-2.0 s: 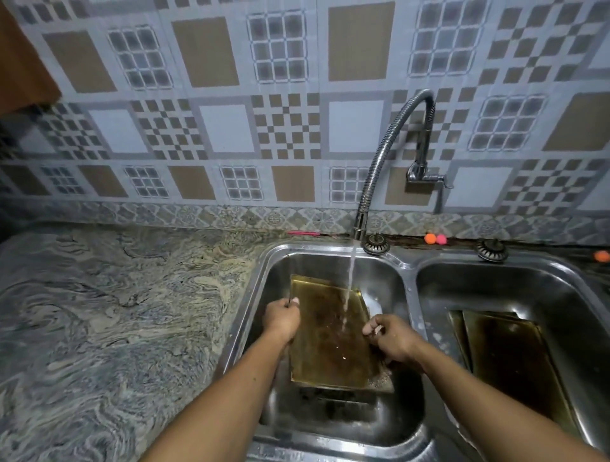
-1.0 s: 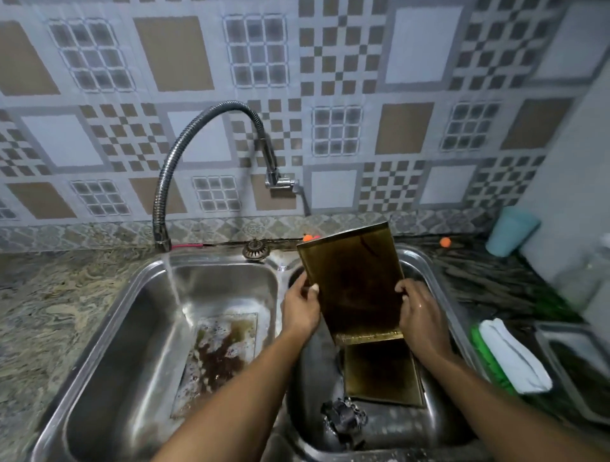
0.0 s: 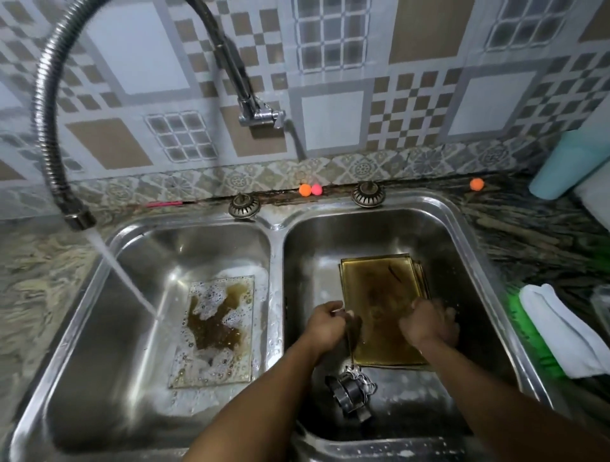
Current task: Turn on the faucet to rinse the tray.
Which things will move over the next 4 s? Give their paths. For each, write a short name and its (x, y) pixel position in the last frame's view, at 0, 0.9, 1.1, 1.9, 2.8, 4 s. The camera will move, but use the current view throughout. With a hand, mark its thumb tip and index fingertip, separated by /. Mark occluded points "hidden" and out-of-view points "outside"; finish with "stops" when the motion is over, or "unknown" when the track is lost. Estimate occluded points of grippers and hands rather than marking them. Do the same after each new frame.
stained golden baking tray: (215, 331) (210, 332) (212, 333) (176, 295) (177, 308) (154, 333)
left hand: (350, 315)/(345, 305) (183, 347)/(181, 334) (171, 347)/(181, 335) (146, 333)/(147, 318) (165, 306)/(178, 312) (151, 314)/(153, 302)
right hand: (405, 317)/(410, 308) (242, 333)/(239, 337) (251, 330)/(245, 331) (212, 315)/(211, 287) (186, 294)/(195, 260) (162, 277)/(187, 247)

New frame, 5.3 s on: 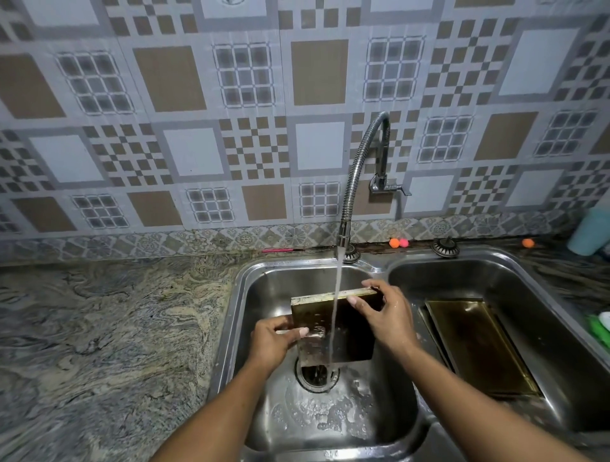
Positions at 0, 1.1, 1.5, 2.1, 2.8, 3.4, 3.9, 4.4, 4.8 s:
stained golden baking tray: (335, 329) (363, 338) (345, 351) (330, 335) (351, 320) (404, 305) (456, 296) (473, 309) (470, 344)
left hand: (307, 334)/(302, 323) (348, 308)/(337, 294) (316, 325)/(309, 321) (304, 312)/(301, 310) (342, 309)/(346, 300) (373, 298)/(366, 289) (435, 310)/(430, 290) (453, 322)/(452, 313) (463, 351)/(463, 349)
right hand: (350, 298)/(361, 284) (409, 307)/(415, 312) (376, 310)/(383, 308) (314, 282)/(328, 288) (346, 263)/(343, 268) (457, 315)/(448, 304) (514, 307)/(508, 289) (526, 319)/(521, 301) (522, 349)/(512, 336)

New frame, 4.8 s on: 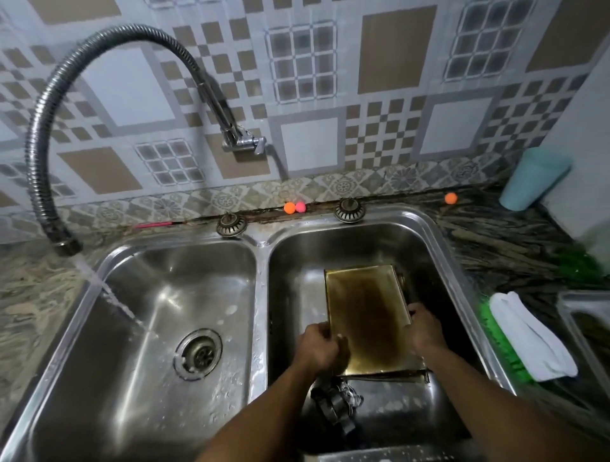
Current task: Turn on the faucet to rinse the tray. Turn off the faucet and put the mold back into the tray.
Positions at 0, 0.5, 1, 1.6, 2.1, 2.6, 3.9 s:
bunch of metal cookie molds: (338, 403) (338, 403) (338, 403) (338, 403) (338, 403) (338, 403) (351, 394)
chrome faucet handle: (260, 145) (260, 145) (260, 145) (260, 135) (259, 129) stops
left hand: (339, 336)/(343, 333) (312, 307)/(303, 292) (224, 197)/(231, 187) (229, 180)/(238, 175) (252, 210)/(258, 210) (315, 356)/(321, 358) (337, 413)/(329, 380)
right hand: (411, 329)/(408, 312) (361, 298)/(363, 303) (264, 175)/(260, 158) (251, 124)/(252, 124) (262, 127)/(270, 129) (351, 372)/(351, 371) (371, 386)/(376, 368)

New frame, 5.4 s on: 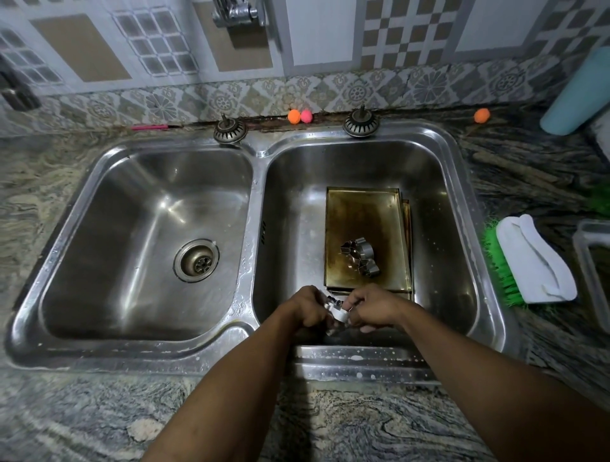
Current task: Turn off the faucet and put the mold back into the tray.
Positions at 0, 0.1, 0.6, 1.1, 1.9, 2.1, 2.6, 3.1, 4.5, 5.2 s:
stained golden baking tray: (366, 238) (366, 238) (366, 238) (366, 238) (366, 243) (368, 226) (374, 147) (379, 111) (381, 89) (374, 164)
stained golden baking tray: (407, 238) (407, 238) (407, 238) (407, 238) (410, 217) (415, 197) (449, 89) (479, 30) outside (453, 106)
bunch of metal cookie molds: (335, 310) (337, 310) (347, 245) (359, 235) (362, 240) (364, 223) (374, 151) (379, 124) (386, 101) (373, 165)
left hand: (333, 327)/(327, 308) (332, 327)/(327, 304) (347, 261)/(335, 240) (356, 228)/(341, 215) (360, 223)/(333, 208) (359, 217)/(337, 190) (370, 142)/(343, 102) (374, 116)/(339, 60) (380, 100)/(342, 33) (368, 148)/(336, 111)
right hand: (350, 321)/(342, 312) (350, 319)/(344, 309) (353, 250)/(352, 243) (373, 225)/(365, 217) (361, 246)/(378, 236) (364, 229)/(381, 216) (374, 161)/(399, 133) (379, 134)/(410, 98) (385, 117)/(420, 75) (370, 161)/(398, 145)

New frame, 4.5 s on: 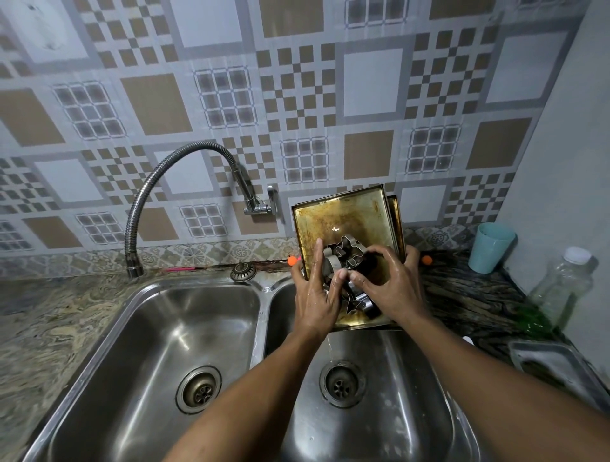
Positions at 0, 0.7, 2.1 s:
stained golden baking tray: (348, 255) (350, 302) (38, 316)
stained golden baking tray: (396, 224) (389, 268) (67, 368)
bunch of metal cookie molds: (348, 270) (347, 304) (56, 317)
left hand: (345, 268)/(321, 236) (343, 293)/(321, 269) (46, 301)/(52, 294)
right hand: (350, 275)/(369, 251) (346, 300)/(364, 288) (28, 304)/(87, 305)

